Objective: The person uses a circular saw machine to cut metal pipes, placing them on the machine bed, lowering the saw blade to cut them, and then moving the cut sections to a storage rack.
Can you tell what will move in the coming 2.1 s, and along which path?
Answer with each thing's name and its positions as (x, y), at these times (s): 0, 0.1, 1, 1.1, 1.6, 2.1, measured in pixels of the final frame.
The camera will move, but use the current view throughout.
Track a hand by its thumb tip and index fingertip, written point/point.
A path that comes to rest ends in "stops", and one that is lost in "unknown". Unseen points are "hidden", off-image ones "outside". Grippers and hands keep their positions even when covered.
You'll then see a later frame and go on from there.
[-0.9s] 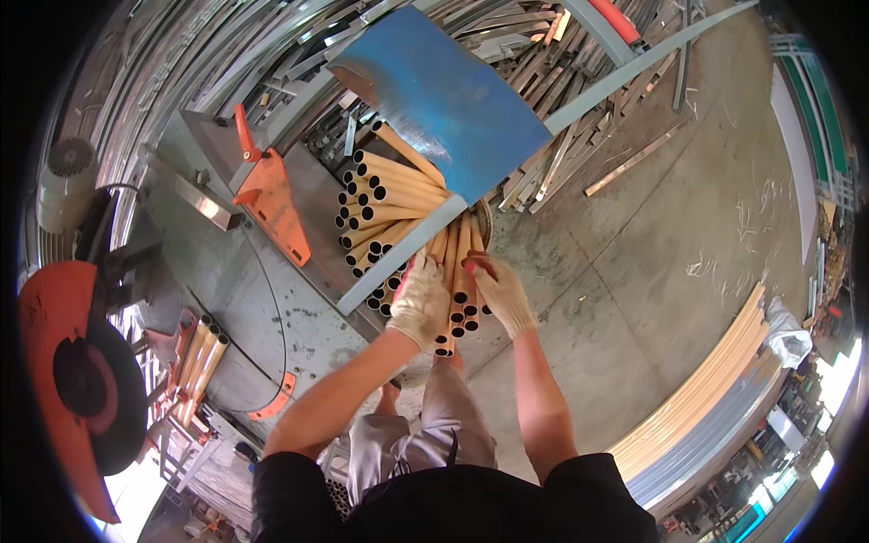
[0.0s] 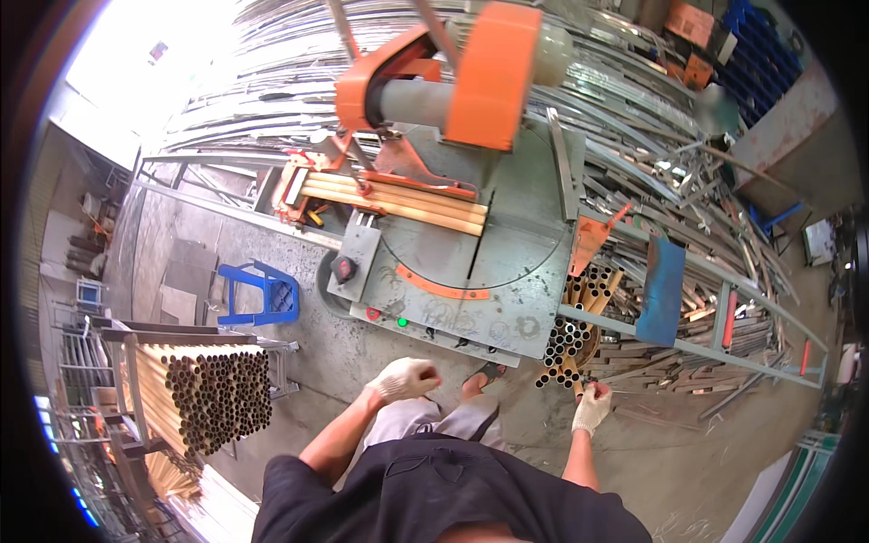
bundle of tan metal pipes: (394, 201) (394, 201) (394, 201) (394, 201) (389, 211) (273, 304)
left hand: (442, 383)/(437, 379) (399, 391)/(395, 387) (328, 255)/(327, 238) (334, 212)/(338, 191) (339, 210)/(347, 197) (242, 353)/(238, 342)
right hand: (590, 385)/(591, 385) (570, 386)/(573, 386) (450, 338)/(460, 349) (455, 341)/(463, 355) (458, 364)/(463, 372) (461, 373)/(470, 377)

